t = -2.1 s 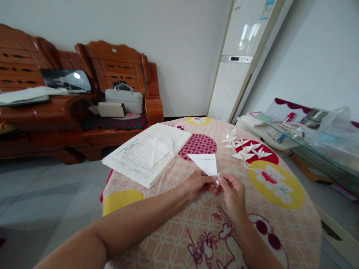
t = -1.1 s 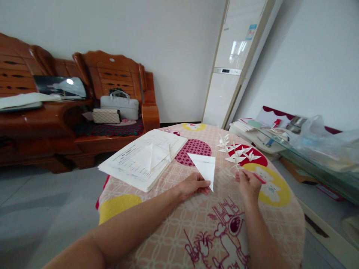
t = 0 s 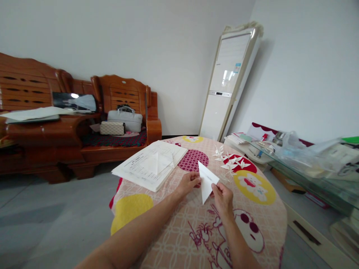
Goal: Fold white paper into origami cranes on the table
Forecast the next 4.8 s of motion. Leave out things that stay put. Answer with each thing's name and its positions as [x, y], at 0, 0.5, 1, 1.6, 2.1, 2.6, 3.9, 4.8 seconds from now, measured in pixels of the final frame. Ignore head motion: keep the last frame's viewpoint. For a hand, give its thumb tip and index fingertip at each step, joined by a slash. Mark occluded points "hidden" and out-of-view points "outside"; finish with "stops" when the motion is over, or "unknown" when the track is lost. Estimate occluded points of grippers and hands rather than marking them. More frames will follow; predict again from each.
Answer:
white paper sheet with printed text: [206, 180] [201, 178] [198, 180] [201, 183] [200, 182] [196, 184] [198, 186] [199, 194]
left hand: [204, 180]/[204, 177] [201, 174]/[202, 176] [199, 173]/[199, 174] [199, 177]/[199, 173] [199, 181]/[200, 174] [201, 178]/[201, 175] [197, 174]/[194, 178] [199, 178]/[195, 183]
right hand: [213, 184]/[212, 191] [205, 190]/[203, 195] [204, 190]/[202, 196] [200, 191]/[202, 192] [206, 187]/[206, 196] [200, 191]/[202, 182] [203, 192]/[204, 195] [215, 199]/[205, 188]

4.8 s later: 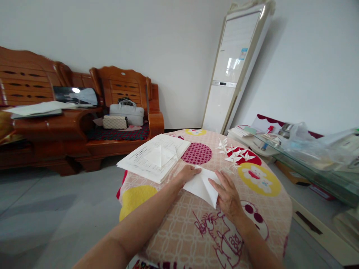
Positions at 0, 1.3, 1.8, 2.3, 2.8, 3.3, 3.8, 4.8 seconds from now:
white paper sheet with printed text: [203, 186] [215, 188] [203, 206] [202, 210] [200, 216] [203, 218] [213, 186] [212, 190]
left hand: [203, 170]/[198, 175] [211, 182]/[209, 185] [218, 179]/[211, 182] [215, 184]/[211, 186] [216, 191]/[212, 192] [217, 192]/[212, 192] [221, 170]/[217, 174] unknown
right hand: [218, 190]/[209, 180] [215, 187]/[217, 194] [218, 181]/[216, 184] [220, 184]/[218, 189] [220, 190]/[221, 195] [219, 189]/[218, 194] [221, 179]/[219, 181] [220, 201]/[215, 204]

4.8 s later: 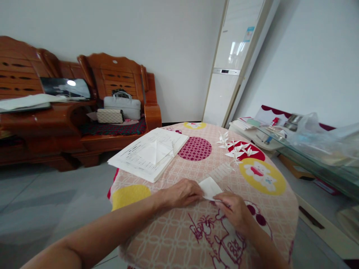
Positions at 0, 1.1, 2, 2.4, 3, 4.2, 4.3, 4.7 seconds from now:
right hand: [219, 202]/[214, 205] [219, 189]/[214, 188] [219, 188]/[214, 189] [219, 188]/[214, 189] [219, 188]/[214, 190] [222, 194]/[218, 193] [222, 195]/[218, 197] [229, 202]/[226, 203]

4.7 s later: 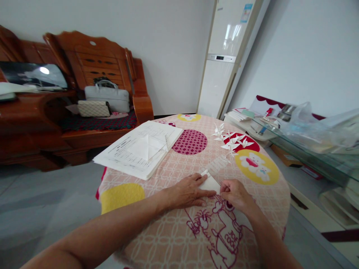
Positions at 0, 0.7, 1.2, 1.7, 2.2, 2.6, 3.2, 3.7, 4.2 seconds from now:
white paper sheet with printed text: [210, 183] [207, 182] [202, 183] [205, 182] [210, 166] [202, 161] [205, 166] [205, 166] [202, 164]
left hand: [207, 207]/[216, 194] [203, 206]/[210, 193] [182, 197]/[188, 193] [188, 179]/[190, 176] [201, 172]/[198, 172] [195, 153]/[194, 159] [204, 182]/[210, 164] [197, 174]/[205, 167] [194, 173]/[199, 173]
right hand: [225, 195]/[222, 195] [216, 189]/[215, 191] [216, 190]/[215, 191] [218, 180]/[217, 178] [216, 164]/[218, 166] [214, 156]/[215, 160] [212, 163]/[211, 165] [214, 161]/[214, 159] [210, 173]/[207, 177]

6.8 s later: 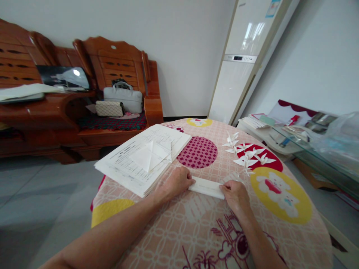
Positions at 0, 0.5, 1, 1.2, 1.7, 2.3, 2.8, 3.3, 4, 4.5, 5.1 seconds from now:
white paper sheet with printed text: [206, 188] [208, 188] [211, 190] [211, 189] [205, 188] [210, 190] [206, 188] [203, 187] [207, 189] [210, 190] [206, 195]
left hand: [192, 180]/[189, 184] [195, 183]/[204, 183] [194, 192]/[207, 194] [194, 195]/[205, 198] unknown
right hand: [223, 185]/[222, 191] [222, 185]/[223, 190] [223, 185]/[224, 190] [222, 185]/[223, 190] [212, 190]/[209, 195] [222, 199]/[220, 200] [212, 196]/[212, 197] [214, 197]/[213, 198] [216, 187]/[212, 175] [223, 194]/[218, 193] [222, 199]/[209, 200]

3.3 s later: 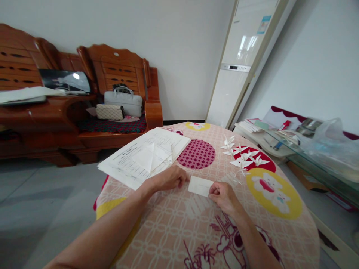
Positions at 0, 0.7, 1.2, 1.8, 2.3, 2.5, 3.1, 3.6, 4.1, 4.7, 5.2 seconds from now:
white paper sheet with printed text: [202, 187] [206, 187] [209, 188] [205, 194] [205, 189] stops
left hand: [179, 181]/[182, 189] [199, 184]/[206, 165] [190, 181]/[207, 171] [191, 195]/[205, 196] [194, 195]/[196, 199] [194, 187]/[189, 191] [191, 183]/[192, 170] stops
right hand: [212, 196]/[211, 196] [215, 185]/[211, 174] [221, 192]/[216, 190] [220, 197]/[208, 198] [215, 199]/[212, 201] [215, 191]/[219, 200] [216, 189]/[219, 198] stops

